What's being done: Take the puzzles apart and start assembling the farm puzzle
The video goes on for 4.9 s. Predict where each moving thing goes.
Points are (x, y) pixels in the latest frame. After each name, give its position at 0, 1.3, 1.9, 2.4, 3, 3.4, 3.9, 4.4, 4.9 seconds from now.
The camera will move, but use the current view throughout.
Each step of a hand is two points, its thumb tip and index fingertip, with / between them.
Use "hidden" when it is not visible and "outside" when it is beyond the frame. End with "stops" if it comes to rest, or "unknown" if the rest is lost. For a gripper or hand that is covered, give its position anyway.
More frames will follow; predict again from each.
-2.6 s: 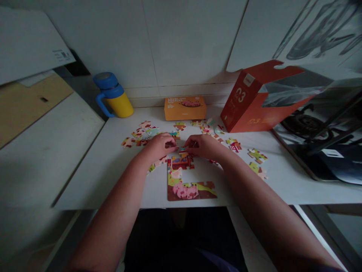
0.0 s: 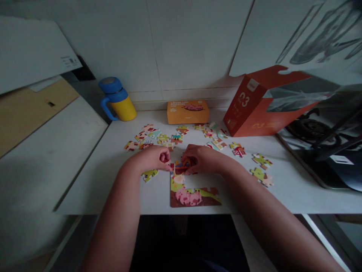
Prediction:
teal and brown puzzle piece: (177, 139) (177, 139) (177, 139) (177, 139) (177, 139) (177, 139) (175, 141) (178, 141) (183, 145)
left hand: (170, 168)/(167, 161) (134, 125)/(141, 138) (103, 123)/(125, 132) (105, 123)/(130, 131) (165, 139)/(167, 141) (174, 145)/(177, 137) (175, 147)/(174, 139) (173, 145)/(176, 140) (181, 148)/(177, 144)
right hand: (186, 174)/(182, 163) (190, 148)/(191, 151) (192, 145)/(193, 147) (195, 141)/(196, 144) (194, 144)/(195, 146) (192, 145)/(193, 147) (190, 146)/(192, 148) (190, 145)/(189, 143) (187, 145)/(187, 146)

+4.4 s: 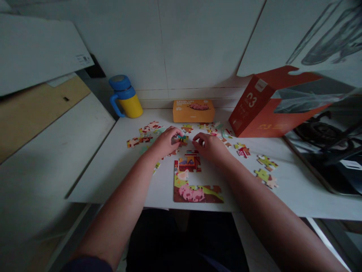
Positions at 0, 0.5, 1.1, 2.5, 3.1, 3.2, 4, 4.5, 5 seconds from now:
teal and brown puzzle piece: (183, 139) (188, 143) (206, 168) (210, 182) (211, 186) (211, 185) (210, 182) stops
left hand: (178, 142)/(182, 137) (186, 146)/(183, 141) (180, 144)/(179, 143) (178, 145)/(179, 145) (180, 146)/(180, 146) (180, 145)/(180, 146) (194, 159)/(195, 153) (194, 160)/(195, 155) (192, 160)/(193, 155)
right hand: (195, 143)/(194, 142) (192, 143)/(192, 143) (208, 169)/(203, 164) (212, 179)/(212, 174) (209, 184)/(209, 172) (209, 184)/(209, 172) (213, 205)/(212, 188) (215, 207)/(212, 203) (214, 206)/(211, 203)

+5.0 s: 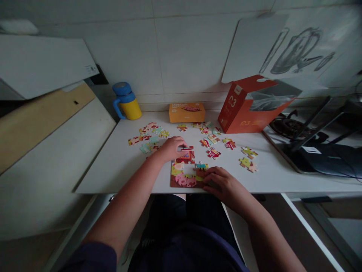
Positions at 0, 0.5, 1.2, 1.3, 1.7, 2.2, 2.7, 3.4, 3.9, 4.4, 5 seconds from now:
red and orange patterned puzzle piece: (145, 138) (144, 136) (142, 135) (142, 132) (166, 150) (186, 160) (200, 158) stops
left hand: (187, 153)/(187, 149) (148, 140)/(148, 135) (146, 141)/(140, 138) (148, 138)/(141, 136) (169, 154)/(167, 145) (194, 169)/(191, 163) (194, 176)/(194, 163) (194, 176)/(196, 165) (194, 176)/(194, 165) (194, 176)/(194, 165) (200, 187)/(200, 171)
right hand: (206, 187)/(203, 185) (211, 174)/(210, 175) (213, 170)/(214, 175) (213, 169)/(213, 173) (213, 160)/(211, 156) (195, 161)/(192, 158) (202, 152)/(201, 152) (199, 156)/(200, 155) (198, 160)/(199, 156) stops

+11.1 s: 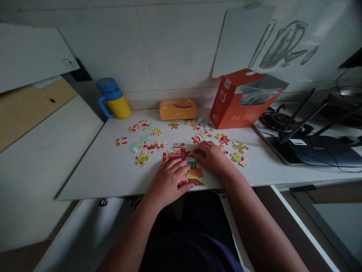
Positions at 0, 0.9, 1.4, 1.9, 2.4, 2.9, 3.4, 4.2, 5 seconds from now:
red puzzle piece with white markings: hidden (218, 150) (217, 152) (213, 152) (174, 138) (163, 139) (168, 145) stops
right hand: (194, 153)/(194, 153) (216, 150)/(221, 144) (213, 157)/(213, 150) (210, 152)/(210, 146) (174, 139)/(173, 139) (164, 142)/(161, 138) (169, 146)/(166, 143) (171, 133)/(172, 135) (169, 143)/(170, 142)

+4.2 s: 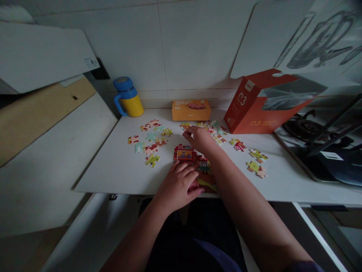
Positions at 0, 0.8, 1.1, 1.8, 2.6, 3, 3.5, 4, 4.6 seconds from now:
left hand: (203, 191)/(201, 177) (202, 192)/(201, 176) (203, 192)/(201, 176) (204, 194)/(203, 175) (204, 193)/(202, 177) (203, 193)/(202, 177) (203, 192)/(201, 177) (201, 185)/(199, 171) (192, 175)/(192, 169)
right hand: (184, 135)/(184, 136) (180, 145)/(181, 143) (181, 145)/(181, 143) (181, 146)/(181, 144) (180, 146)/(181, 144) (180, 146)/(181, 144) (182, 141)/(182, 139) (181, 136)/(182, 128) (186, 132)/(192, 129)

